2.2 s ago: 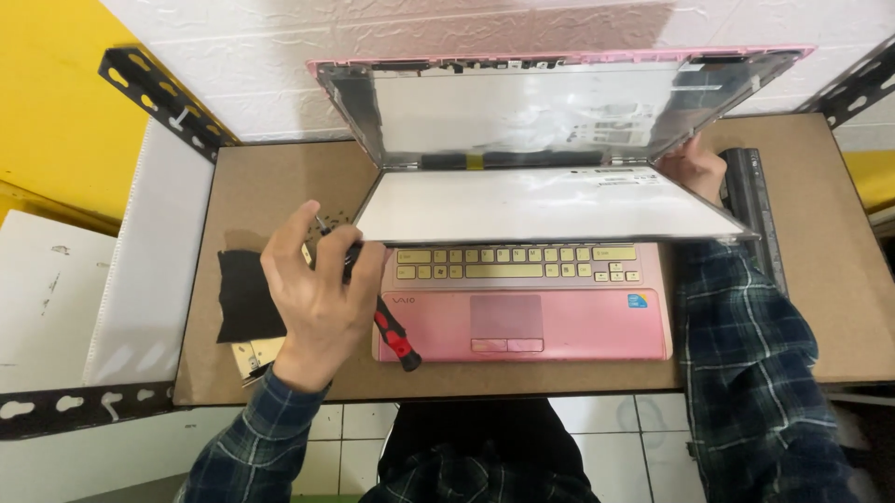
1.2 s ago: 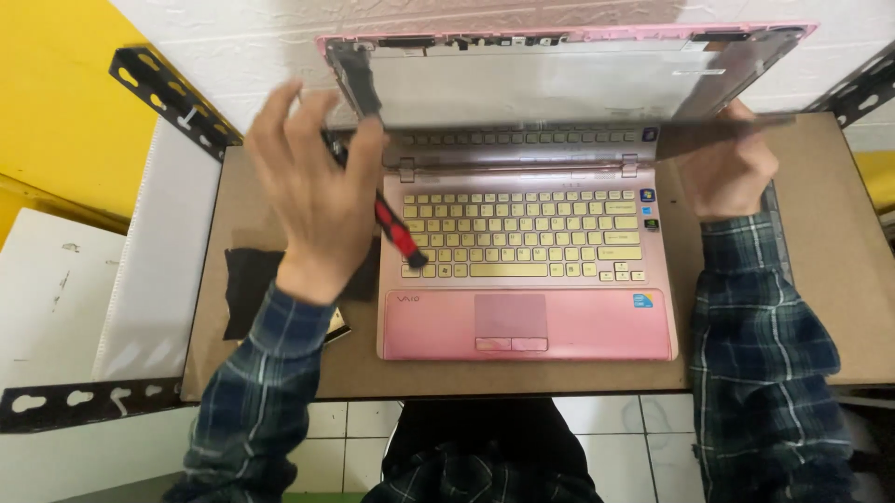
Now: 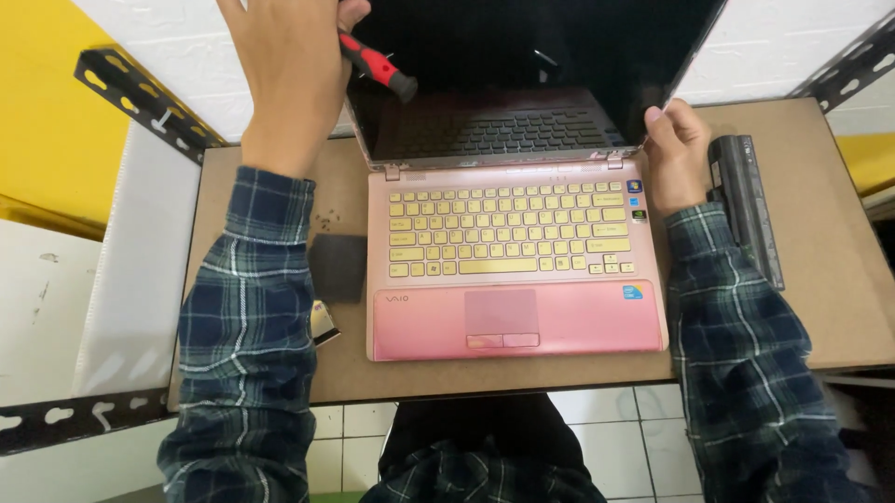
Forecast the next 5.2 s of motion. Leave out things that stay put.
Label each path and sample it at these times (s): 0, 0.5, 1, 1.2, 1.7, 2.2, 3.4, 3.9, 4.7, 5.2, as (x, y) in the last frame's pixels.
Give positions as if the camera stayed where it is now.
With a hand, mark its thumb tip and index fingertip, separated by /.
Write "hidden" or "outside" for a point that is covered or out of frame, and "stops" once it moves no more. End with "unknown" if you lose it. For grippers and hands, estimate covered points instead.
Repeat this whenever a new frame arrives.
red and black screwdriver: (361, 57) (364, 56) (347, 130) (361, 142) (366, 118) (366, 111) (362, 113) (363, 115) (358, 118) (309, 104)
left hand: outside/(335, 14) outside/(339, 10) (368, 114)/(345, 92) (373, 138)/(373, 131) (379, 123)/(379, 138) (377, 119)/(376, 138) (379, 123)/(375, 150) (379, 123)/(374, 150) (375, 124)/(373, 147) (289, 68)/(303, 33)
right hand: (649, 111)/(654, 137) (640, 111)/(645, 124) (635, 126)/(619, 135) (632, 127)/(614, 130) (632, 120)/(612, 140) (636, 121)/(623, 135) (628, 118)/(613, 137) (628, 118)/(615, 142) (630, 121)/(614, 133) (663, 115)/(616, 106)

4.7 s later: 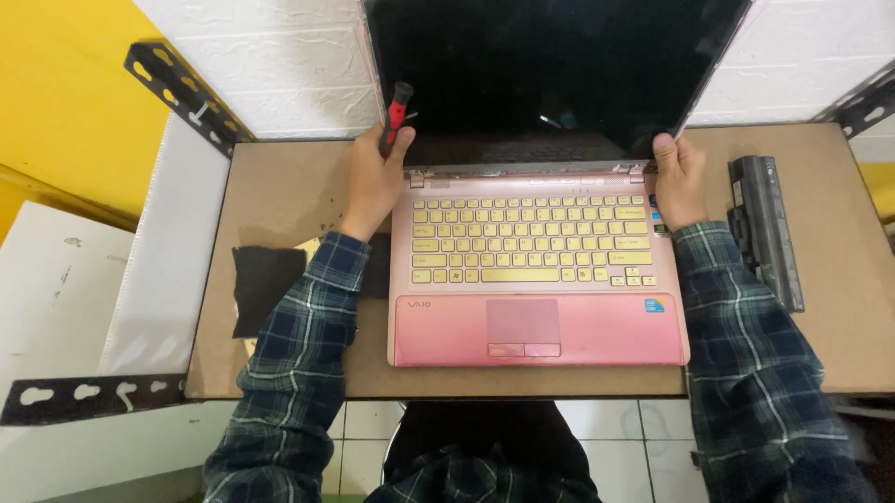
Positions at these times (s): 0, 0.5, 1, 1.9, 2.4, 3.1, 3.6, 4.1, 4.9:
red and black screwdriver: (394, 119) (360, 101) (441, 44) (390, 115) (379, 172) (324, 122) (319, 115) (312, 106) (285, 111)
laptop LCD panel: (543, 73) (540, 86) (550, 92) (549, 98) (544, 97) (541, 104) (536, 115) stops
left hand: (411, 125)/(406, 148) (344, 65)/(361, 33) (377, 51)/(378, 42) (477, 117)/(453, 61) (408, 184)/(426, 184) (372, 131)/(360, 108) unknown
right hand: (659, 136)/(641, 146) (697, 130)/(647, 120) (701, 129)/(655, 129) (697, 126)/(644, 136) (728, 121)/(718, 111) (679, 126)/(707, 103) (667, 138)/(687, 145) (701, 135)/(704, 104) (684, 135)/(676, 113)

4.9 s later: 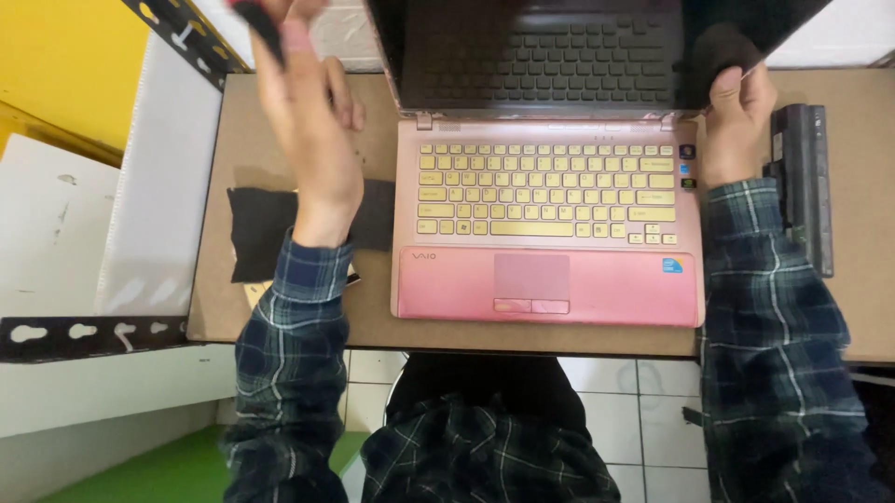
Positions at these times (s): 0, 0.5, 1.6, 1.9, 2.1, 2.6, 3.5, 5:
red and black screwdriver: (266, 28) (387, 130) (283, 101) (291, 186) (299, 188) (298, 164) (243, 161) (290, 142)
laptop LCD panel: (566, 49) (561, 45) (557, 55) (557, 52) (559, 51) (555, 49) (557, 54) (546, 62)
black cloth with ragged edges: (262, 232) (262, 232) (262, 232) (259, 201) (269, 200) (282, 175) (274, 185) (298, 176)
dark gray square cloth: (373, 215) (373, 215) (373, 215) (373, 215) (373, 215) (373, 215) (373, 215) (320, 213)
silver optical drive: (263, 291) (263, 291) (263, 291) (326, 238) (332, 240) (319, 228) (295, 227) (316, 229)
left hand: (293, 34)/outside (391, 122)/(429, 89) (293, 142)/(285, 153) (332, 219)/(258, 227) (331, 225)/(275, 229) (326, 208)/(276, 198) (307, 239)/(247, 209) (324, 167)/(302, 159)
right hand: (731, 74)/(722, 47) (707, 65)/(707, 35) (704, 70)/(706, 42) (711, 67)/(692, 58) (708, 67)/(704, 44) (708, 66)/(708, 42) (711, 68)/(705, 42) (722, 152)/(715, 152)

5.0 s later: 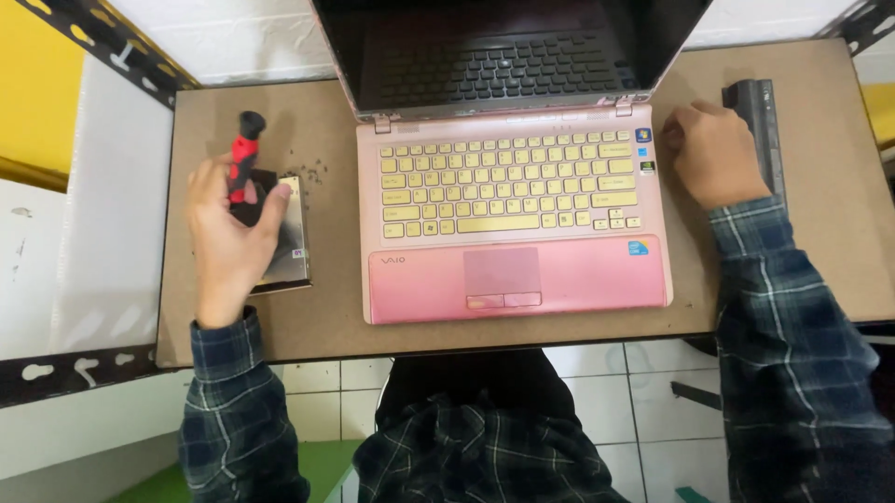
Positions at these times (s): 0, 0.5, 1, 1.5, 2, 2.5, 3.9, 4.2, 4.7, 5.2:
red and black screwdriver: (242, 161) (146, 197) (204, 185) (246, 176) (244, 176) (246, 179) stops
black cloth with ragged edges: (260, 193) (222, 178) stops
dark gray square cloth: (280, 231) (252, 226) (243, 222) (259, 213) stops
left hand: (281, 183)/(257, 177) (202, 188)/(195, 215) (247, 204)/(217, 217) (300, 227)/(228, 205) (299, 221)/(234, 206) (301, 225)/(232, 209) (300, 224)/(234, 211) (298, 224)/(233, 207) (299, 224)/(237, 216) (300, 228)/(239, 222)
right hand: (680, 133)/(674, 134) (625, 83)/(611, 85) (329, 156)/(312, 161) (475, 140)/(464, 121) (717, 331)/(702, 302) (713, 273)/(707, 271) (393, 220)/(373, 213) (708, 260)/(696, 246) (731, 313)/(725, 315) (752, 304)/(743, 304)

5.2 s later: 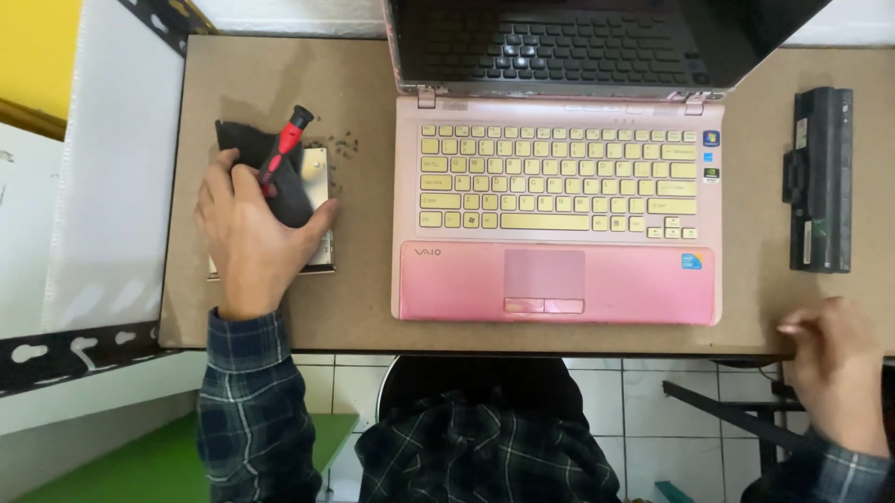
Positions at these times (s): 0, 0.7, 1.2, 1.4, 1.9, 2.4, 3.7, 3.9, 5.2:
red and black screwdriver: (282, 147) (285, 154) (293, 148) (301, 141) (288, 139) (284, 143) (260, 133) (255, 132) outside
laptop LCD panel: (580, 42) (580, 42) (580, 42) (580, 42) (580, 42) (580, 42) (580, 42) (580, 42) (598, 19)
black laptop battery: (819, 179) (819, 179) (819, 179) (819, 179) (819, 179) (833, 176) (774, 191) (784, 200) (784, 200)
left hand: (332, 205)/(266, 193) (329, 210)/(257, 185) (335, 202)/(264, 178) (340, 192)/(278, 172) (335, 186)/(274, 173) (328, 192)/(270, 190) (312, 209)/(241, 171) (328, 188)/(247, 181) (392, 3)/(328, 28)
right hand: (798, 328)/(789, 327) (348, 171)/(328, 159) (539, 190)/(526, 176) (719, 229)/(719, 220) (836, 271)/(852, 246) (816, 229)/(861, 218) (757, 237)/(805, 222) (816, 234)/(863, 217) (606, 250)/(609, 217)

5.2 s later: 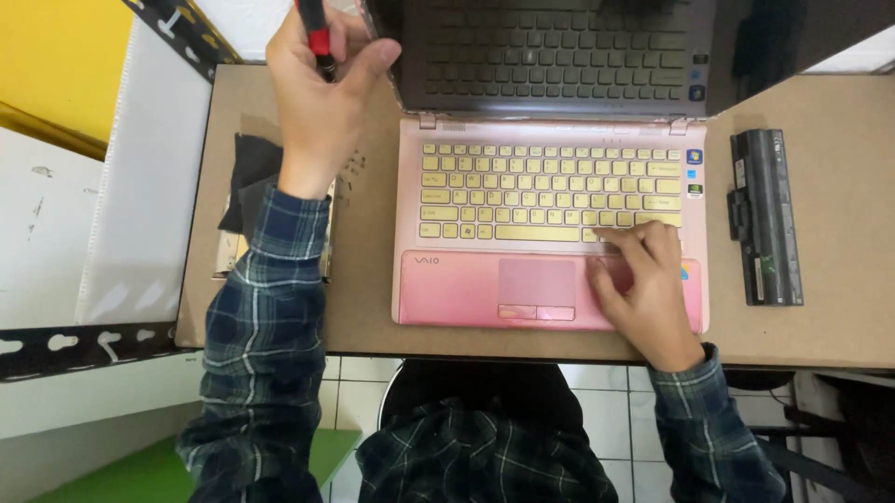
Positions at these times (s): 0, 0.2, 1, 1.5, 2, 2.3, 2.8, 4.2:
red and black screwdriver: (317, 35) (311, 47) (332, 182) (310, 115) (311, 73) (328, 128) (319, 139) (456, 279)
pink Sony VAIO laptop: (551, 168) (553, 174) (564, 209) (562, 180) (560, 146) (558, 196) (557, 196) (551, 172)
laptop LCD panel: (580, 53) (577, 76) (569, 284) (557, 241) (561, 219) (585, 238) (568, 201) hidden
left hand: (394, 40)/(339, 61) (392, 80)/(342, 92) (391, 216)/(372, 212) (381, 144)/(327, 173) (360, 117)/(330, 140) (376, 222)/(334, 183) (384, 176)/(341, 147) (468, 321)/(441, 237)
right hand: (594, 262)/(597, 231) (676, 238)/(669, 213) (777, 254)/(741, 199) (723, 251)/(728, 209) (741, 249)/(738, 205) (781, 273)/(801, 176) (779, 154)/(765, 152) unknown

